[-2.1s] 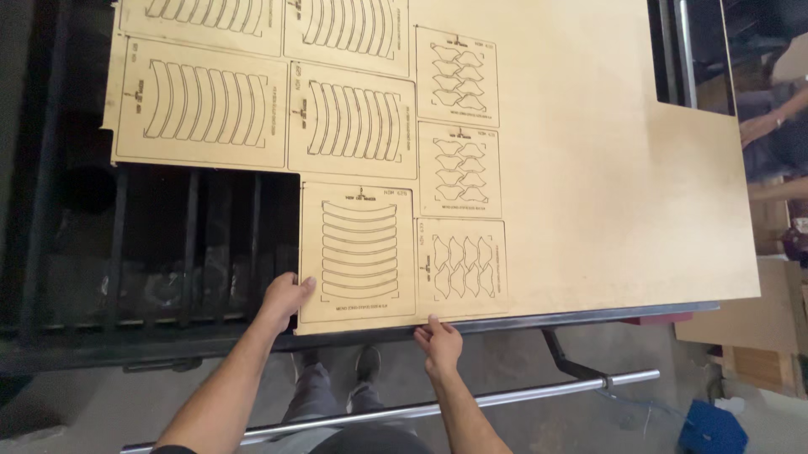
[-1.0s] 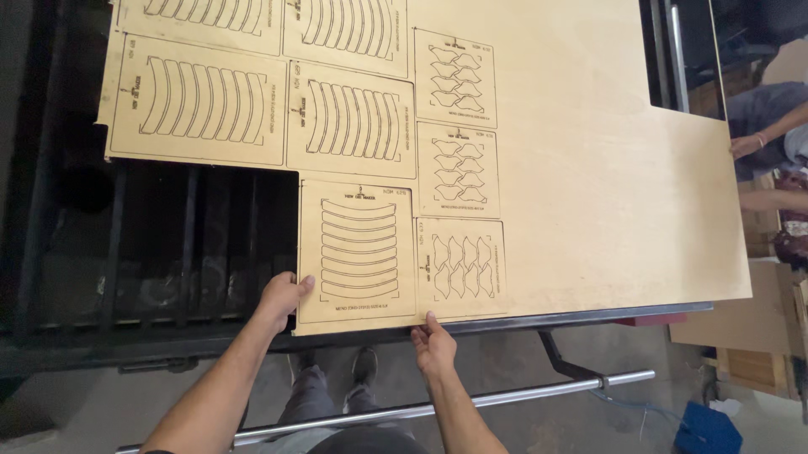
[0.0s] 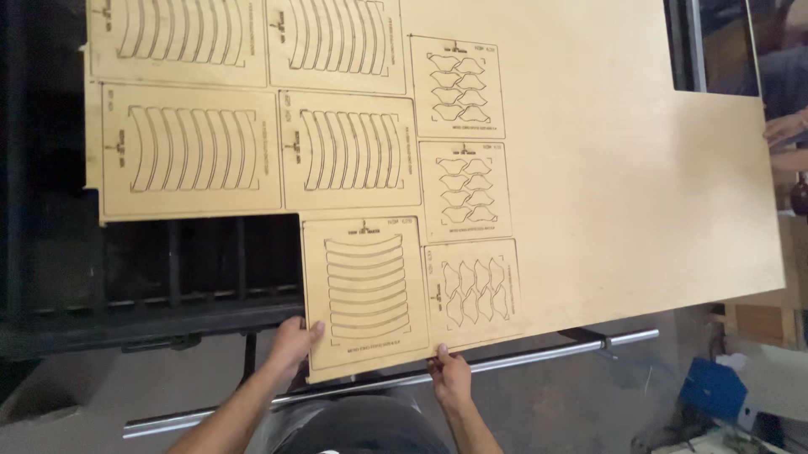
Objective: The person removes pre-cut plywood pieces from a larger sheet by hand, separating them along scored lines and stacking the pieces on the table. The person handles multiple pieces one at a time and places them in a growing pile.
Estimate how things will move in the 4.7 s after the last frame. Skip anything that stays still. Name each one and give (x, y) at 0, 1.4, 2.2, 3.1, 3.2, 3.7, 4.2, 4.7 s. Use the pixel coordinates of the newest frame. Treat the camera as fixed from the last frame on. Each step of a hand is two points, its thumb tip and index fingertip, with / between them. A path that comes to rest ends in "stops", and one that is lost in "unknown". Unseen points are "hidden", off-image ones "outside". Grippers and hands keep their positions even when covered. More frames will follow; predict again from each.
large plywood sheet: (525, 166) (525, 208) (550, 250) (553, 272) stops
plywood panel with curved strips: (366, 288) (366, 288) (400, 296) (399, 295) (398, 295) (398, 292) (402, 286) (416, 284)
left hand: (323, 325)/(318, 329) (312, 298)/(329, 303) (321, 292)/(336, 303) (347, 305)/(330, 309) (347, 305)/(329, 310) (355, 309)/(345, 307) (370, 322)/(362, 309) (384, 321)/(370, 313)
right hand: (443, 346)/(440, 350) (425, 342)/(423, 330) (448, 353)/(441, 323) (435, 322)/(434, 324) (434, 321)/(433, 322) (408, 330)/(405, 327) (393, 332)/(389, 331) (405, 332)/(407, 336)

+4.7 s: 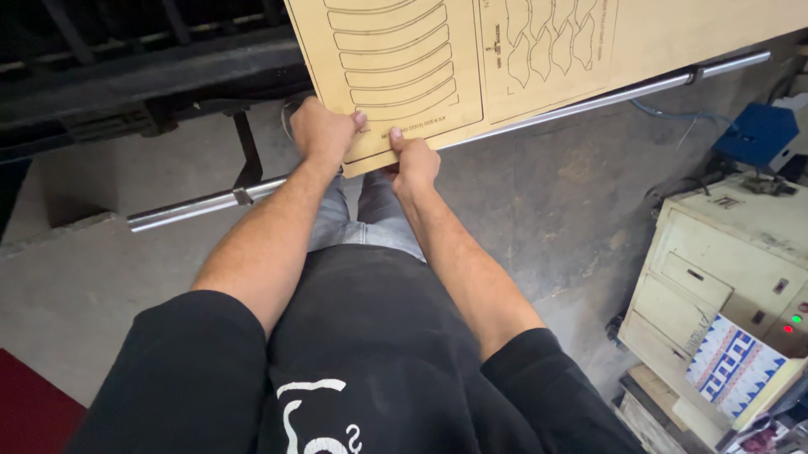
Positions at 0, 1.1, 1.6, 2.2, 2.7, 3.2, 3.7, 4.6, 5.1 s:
plywood panel with curved strips: (394, 48) (391, 43) (382, 44) (368, 31) (390, 18) (456, 7) outside stops
small plywood panel with leaf shapes: (549, 35) (549, 35) (549, 35) (549, 35) (549, 35) (549, 35) (549, 35) (436, 35) (431, 42)
left hand: (363, 119)/(343, 110) (297, 54)/(324, 62) (295, 57)/(317, 70) (301, 46)/(278, 35) (333, 46)/(302, 23) (394, 29)/(382, 7) (373, 12)/(360, 3) (324, 28)/(360, 48) (323, 29)/(355, 53)
right hand: (395, 132)/(397, 136) (473, 123)/(449, 108) (471, 126)/(444, 103) (460, 130)/(419, 103) (457, 130)/(425, 100) (441, 170)/(412, 171) (486, 145)/(470, 146) (498, 110)/(479, 82) (497, 112)/(481, 83)

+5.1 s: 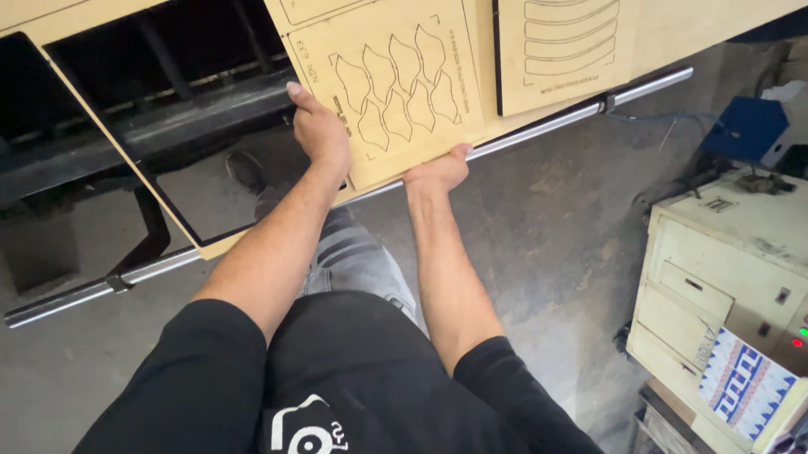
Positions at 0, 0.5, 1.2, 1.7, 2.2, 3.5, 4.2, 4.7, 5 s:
small plywood panel with leaf shapes: (395, 88) (397, 83) (401, 87) (538, 51) outside stops
left hand: (293, 80)/(327, 96) (298, 84)/(335, 80) (297, 86)/(337, 82) (271, 88)/(272, 95) (283, 15)/(266, 14) outside outside (289, 1)/outside outside
right hand: (470, 140)/(452, 112) (468, 145)/(437, 121) (426, 147)/(423, 136) (542, 123)/(547, 106) (486, 93)/(488, 91) outside (441, 0)/outside outside outside

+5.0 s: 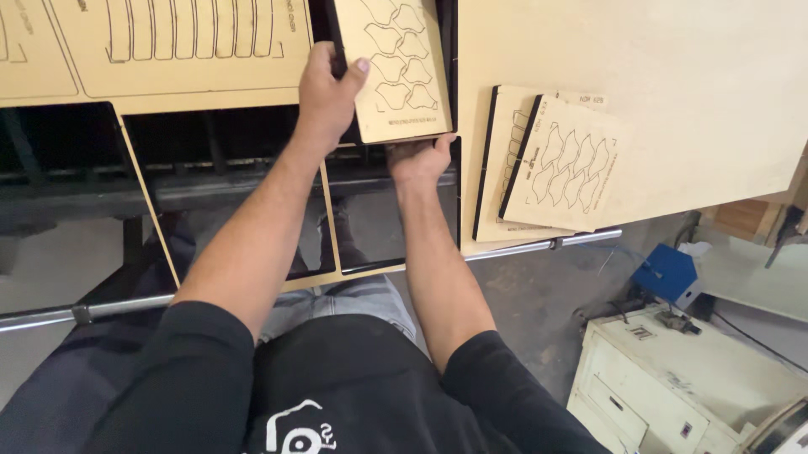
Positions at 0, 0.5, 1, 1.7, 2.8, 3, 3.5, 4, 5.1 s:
small plywood panel with leaf shapes: (398, 57) (407, 111) (564, 166) (582, 186) stops
left hand: (366, 61)/(350, 54) (350, 130)/(349, 115) (436, 166)/(428, 155) (366, 27)/(342, 23) outside outside outside (346, 29)/outside (195, 95)/(193, 102)
right hand: (456, 131)/(422, 106) (477, 200)/(458, 178) (570, 231)/(568, 225) (410, 17)/(401, 14) outside outside outside (420, 13)/(431, 14) (283, 79)/(311, 84)

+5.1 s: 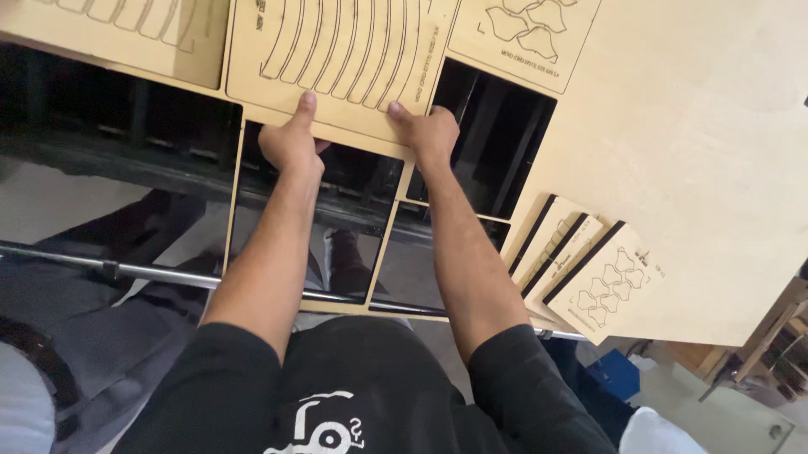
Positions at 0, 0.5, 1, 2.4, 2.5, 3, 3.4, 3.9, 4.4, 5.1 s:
large plywood sheet: (568, 151) (568, 151) (568, 151) (568, 151) (568, 151) (568, 151) (568, 151) (560, 137) (560, 126) (565, 115)
left hand: (310, 96)/(302, 99) (309, 99)/(299, 105) (306, 98)/(294, 99) (273, 5)/outside (272, 1)/outside outside outside outside outside outside
right hand: (391, 108)/(411, 119) (390, 111)/(418, 121) (385, 113)/(413, 124) (401, 62)/(415, 68) (401, 62)/(415, 76) (401, 53)/(434, 71) (423, 71)/(457, 79) outside/(397, 13) outside outside/(464, 24)

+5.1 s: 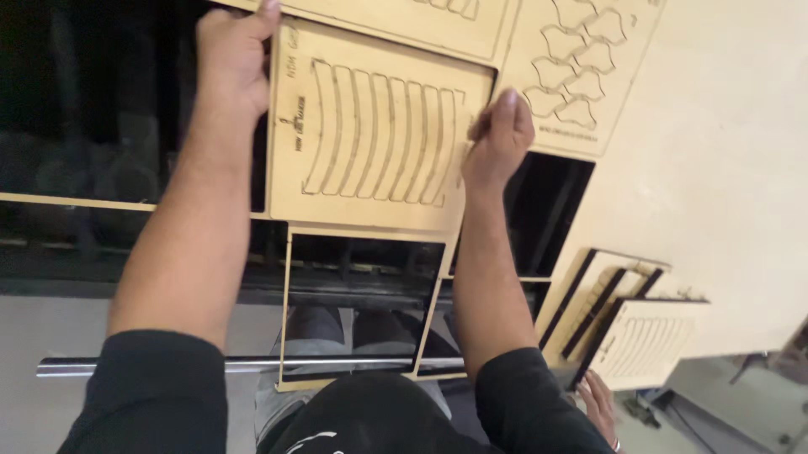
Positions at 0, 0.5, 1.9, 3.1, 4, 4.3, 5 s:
large plywood sheet: (606, 208) (611, 220) (611, 220) (611, 220) (611, 220) (600, 229) (612, 224)
plywood panel with curved strips: (381, 136) (372, 114) (368, 136) (373, 131) (373, 137) (379, 159) (432, 184)
left hand: (273, 2)/(274, 2) (289, 170)/(260, 157) (289, 179)/(254, 171) (288, 176)/(252, 172) (269, 118)/(276, 132) (262, 115)/(286, 128) (267, 134)/(267, 124)
right hand: (511, 96)/(491, 120) (452, 183)/(458, 180) (395, 91)/(432, 36) (447, 182)/(463, 206) (404, 161)/(414, 164) (324, 168)/(329, 132) (380, 229)/(400, 223)

